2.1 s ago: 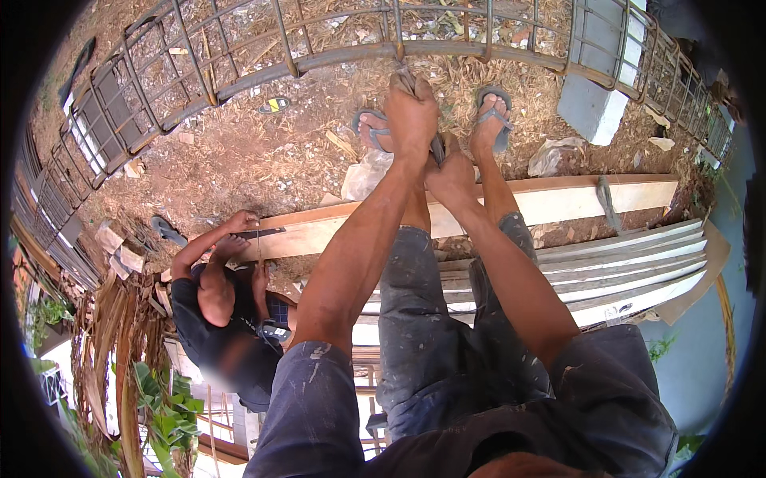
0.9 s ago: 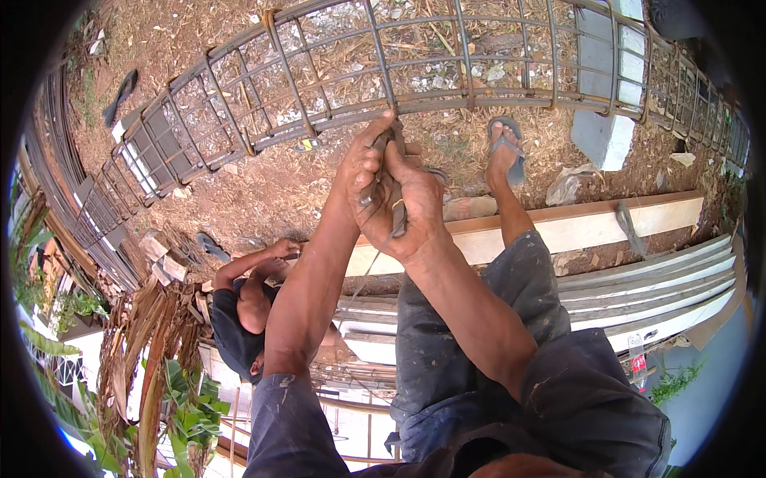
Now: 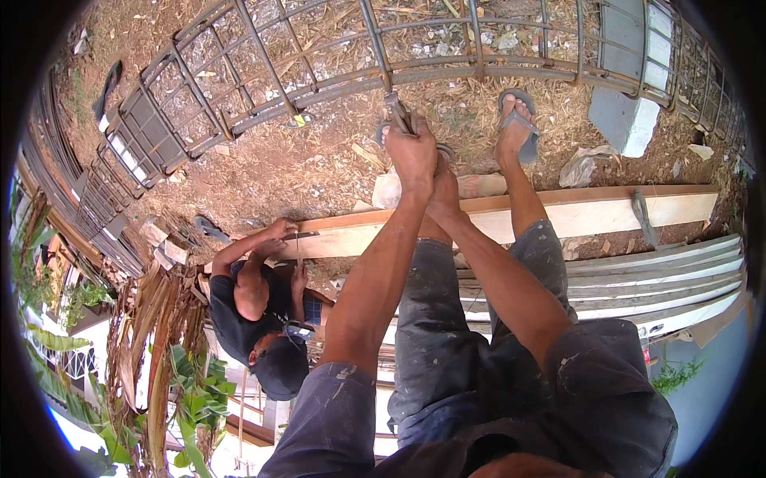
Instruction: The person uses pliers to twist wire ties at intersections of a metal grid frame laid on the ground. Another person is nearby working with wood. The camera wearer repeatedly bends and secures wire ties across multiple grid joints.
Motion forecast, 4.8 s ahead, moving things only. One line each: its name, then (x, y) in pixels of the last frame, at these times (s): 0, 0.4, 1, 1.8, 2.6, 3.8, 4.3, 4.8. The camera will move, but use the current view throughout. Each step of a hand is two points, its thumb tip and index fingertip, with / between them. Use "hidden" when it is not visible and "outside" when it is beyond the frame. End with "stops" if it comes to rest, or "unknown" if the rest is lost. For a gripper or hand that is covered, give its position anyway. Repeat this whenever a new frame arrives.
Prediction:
long-handled steel pliers: (405, 124) (399, 123) (499, 177) hidden hidden hidden hidden hidden
thin tie wire: hidden hidden hidden hidden (571, 121) (476, 67) (476, 74) (475, 95)
left hand: (420, 115)/(418, 131) (418, 118)/(408, 143) (459, 154)/(460, 144) (482, 113)/(503, 109) (496, 95)/(493, 90) (465, 64)/(447, 61) (466, 75)/(474, 83) (470, 84)/(472, 86)
right hand: (407, 185)/(427, 157) (396, 176)/(416, 151) (500, 221)/(476, 203) (542, 123)/(532, 84) (513, 47)/(523, 53) (477, 69)/(481, 66) (478, 64)/(476, 58) (483, 134)/(481, 106)

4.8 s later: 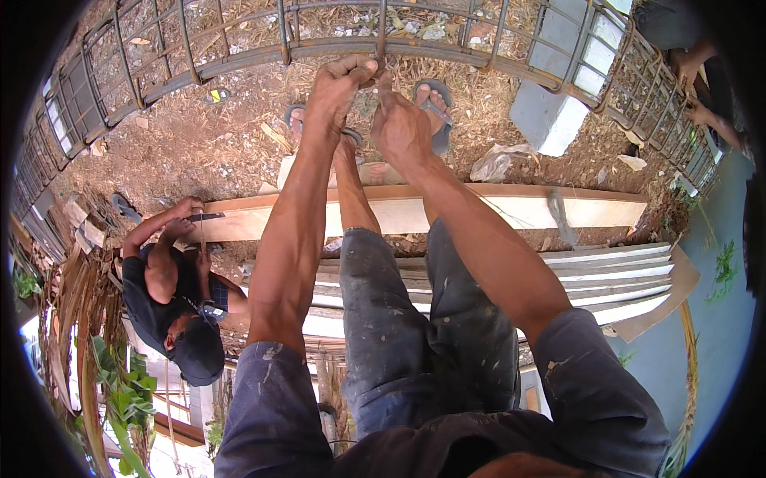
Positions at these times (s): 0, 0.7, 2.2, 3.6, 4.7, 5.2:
long-handled steel pliers: hidden hidden (437, 128) (439, 123) (454, 62) (481, 20)
thin tie wire: (379, 74) (381, 57) (383, 63) (371, 60) hidden hidden
left hand: (375, 63)/(379, 66) (378, 75)/(370, 76) (402, 64)/(417, 97) (432, 67)/(441, 81) (433, 25)/(440, 27) (441, 10)/(459, 16)
right hand: (382, 113)/(385, 86) outside (398, 95)/(416, 123) (425, 138)/(427, 156) (479, 85)/(440, 18) (531, 44)/(476, 15)

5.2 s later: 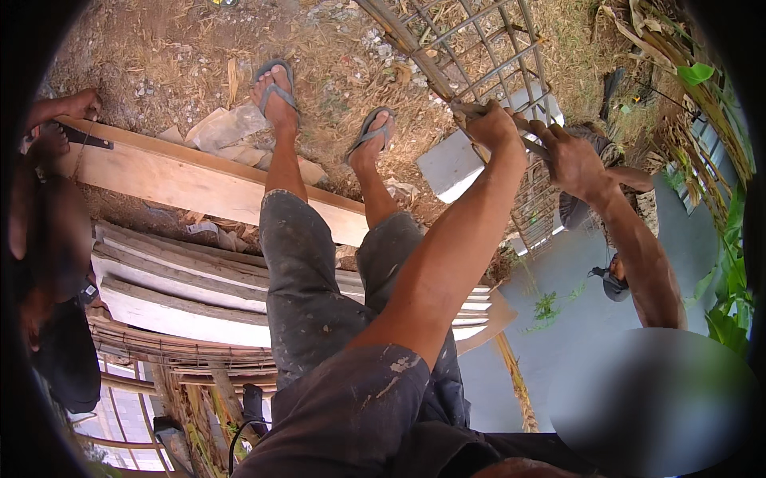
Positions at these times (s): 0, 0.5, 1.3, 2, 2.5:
long-handled steel pliers: (517, 129) (424, 167) (375, 120) (362, 95) (398, 154)
thin tie wire: hidden (456, 100) (429, 90) (413, 79) (420, 81)
left hand: (491, 99)/(492, 107) (442, 145)/(438, 151) (400, 122)/(388, 117) (383, 106)/(367, 112) (403, 128)/(387, 136)
right hand: (543, 164)/(527, 133) (414, 198)/(397, 195) (354, 149)/(355, 141) (332, 144)/(337, 137) (394, 189)/(371, 175)

